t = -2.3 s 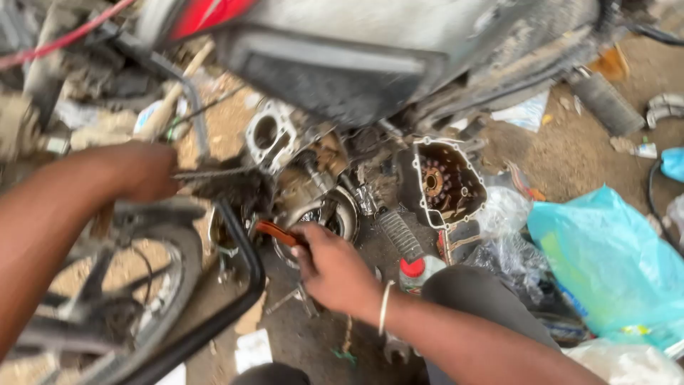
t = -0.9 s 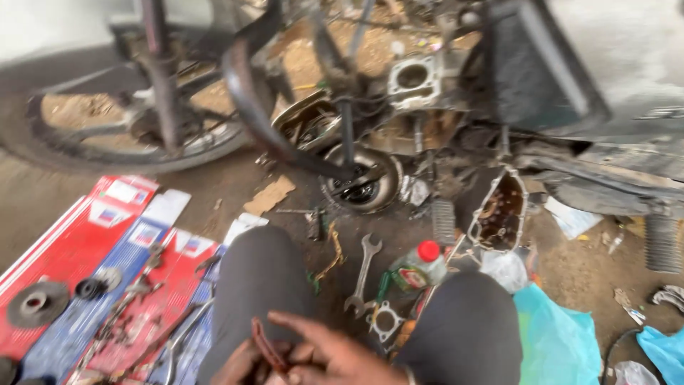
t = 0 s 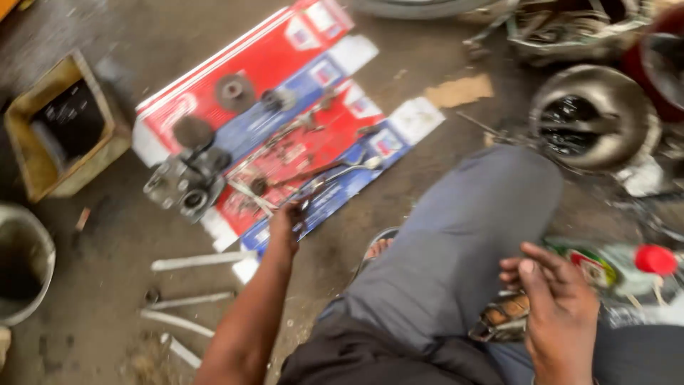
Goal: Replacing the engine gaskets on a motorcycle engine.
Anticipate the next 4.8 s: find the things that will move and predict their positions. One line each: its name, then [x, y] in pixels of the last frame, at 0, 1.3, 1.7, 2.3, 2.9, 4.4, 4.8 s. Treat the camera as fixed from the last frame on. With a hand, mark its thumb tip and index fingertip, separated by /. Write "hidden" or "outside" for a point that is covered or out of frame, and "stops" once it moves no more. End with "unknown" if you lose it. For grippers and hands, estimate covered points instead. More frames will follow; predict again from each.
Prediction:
curved reddish-brown chain guide: [300, 203] [432, 213] stops

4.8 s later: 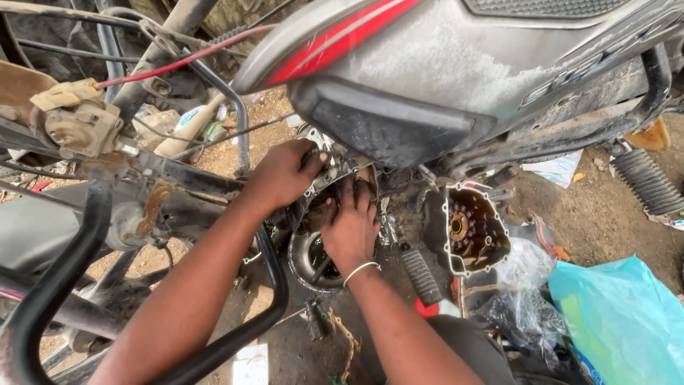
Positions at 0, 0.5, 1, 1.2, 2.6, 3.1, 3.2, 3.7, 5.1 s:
dark metal timing chain: [344, 190] [407, 196] [352, 340] outside outside outside outside hidden hidden
left hand: [322, 157]/[308, 160] [300, 189]/[293, 167] outside outside outside outside outside outside unknown
right hand: [330, 203]/[350, 177] [388, 185]/[421, 177] [296, 355]/[304, 338] outside outside outside outside outside outside

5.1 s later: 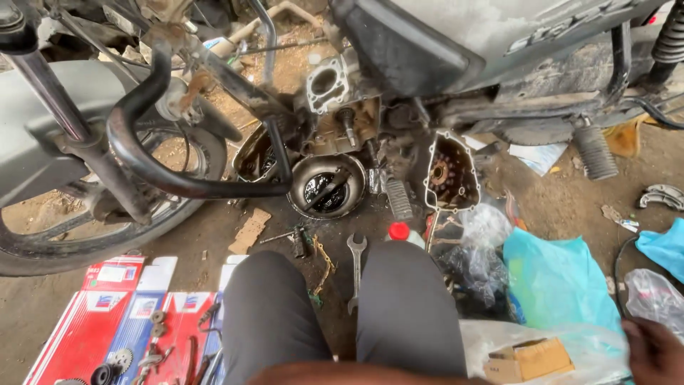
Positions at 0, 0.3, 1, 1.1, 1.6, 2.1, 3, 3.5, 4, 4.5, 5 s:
white plastic bag with cardboard boxes: [540, 355] [518, 340] [509, 333] hidden hidden hidden hidden hidden hidden hidden hidden
crankshaft with connecting rod: [348, 128] [348, 128] [348, 128] [346, 131] [338, 127] [326, 121] [327, 112] [328, 112] [326, 110] [331, 114] [334, 111]
right hand: [619, 326]/[621, 325] [547, 312]/[548, 303] [551, 303]/[554, 299] [518, 295]/[522, 289] [349, 146]/[353, 140] [321, 126]/[327, 142] [323, 115]/[331, 133] [326, 112]/[333, 135] [323, 114]/[332, 133] [328, 121]/[338, 124] [336, 141]/[350, 129]

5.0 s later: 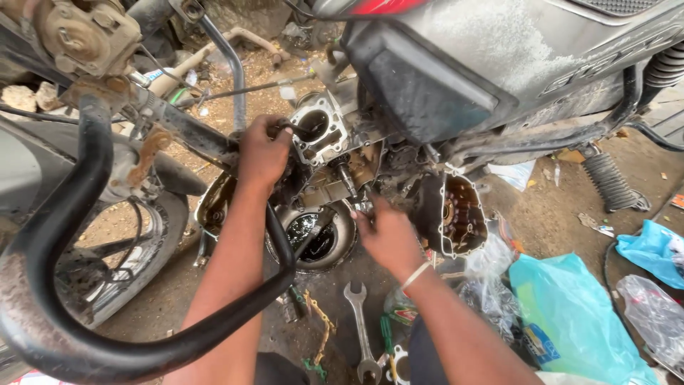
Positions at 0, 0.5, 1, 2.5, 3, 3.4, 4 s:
right hand: [355, 215]/[367, 198] [350, 214]/[348, 186] [337, 195]/[360, 188] [337, 192]/[353, 184] [338, 175]/[341, 197] [335, 180]/[343, 198] [332, 181]/[344, 197]

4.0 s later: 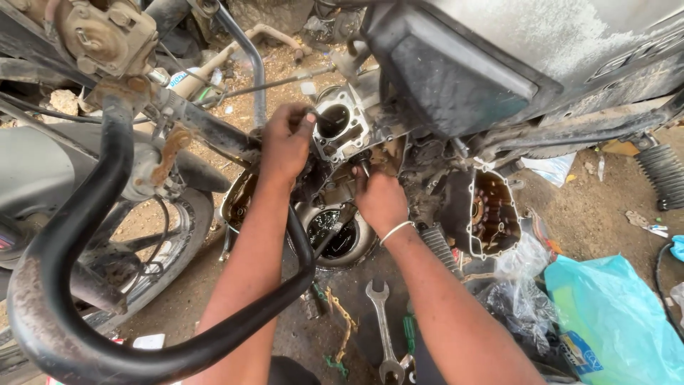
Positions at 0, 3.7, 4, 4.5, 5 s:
crankshaft with connecting rod: [363, 167] hidden hidden [449, 180] [449, 180]
right hand: [356, 169]/[368, 186] outside outside outside outside

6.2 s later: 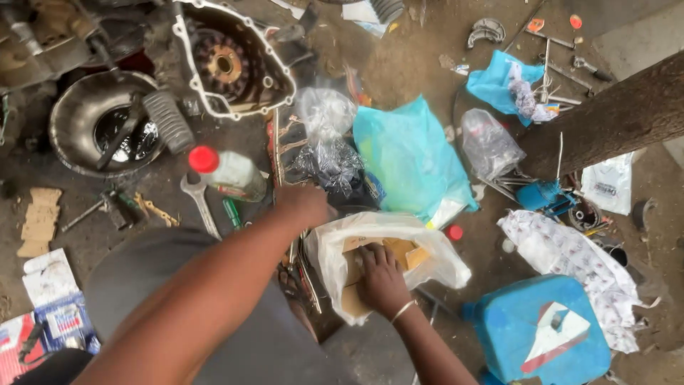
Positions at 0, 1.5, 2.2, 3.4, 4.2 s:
white plastic bag with cardboard boxes: [379, 260] [360, 255] [376, 266] [366, 245] [375, 252]
left hand: [328, 216]/[316, 205] [301, 232]/[304, 230] [328, 265]/[322, 251] [329, 277]/[324, 270] [331, 247]/[320, 239]
right hand: [366, 277]/[362, 250] [368, 218]/[372, 216] [394, 274]/[407, 252] [389, 280]/[391, 266] [381, 265]/[399, 247]

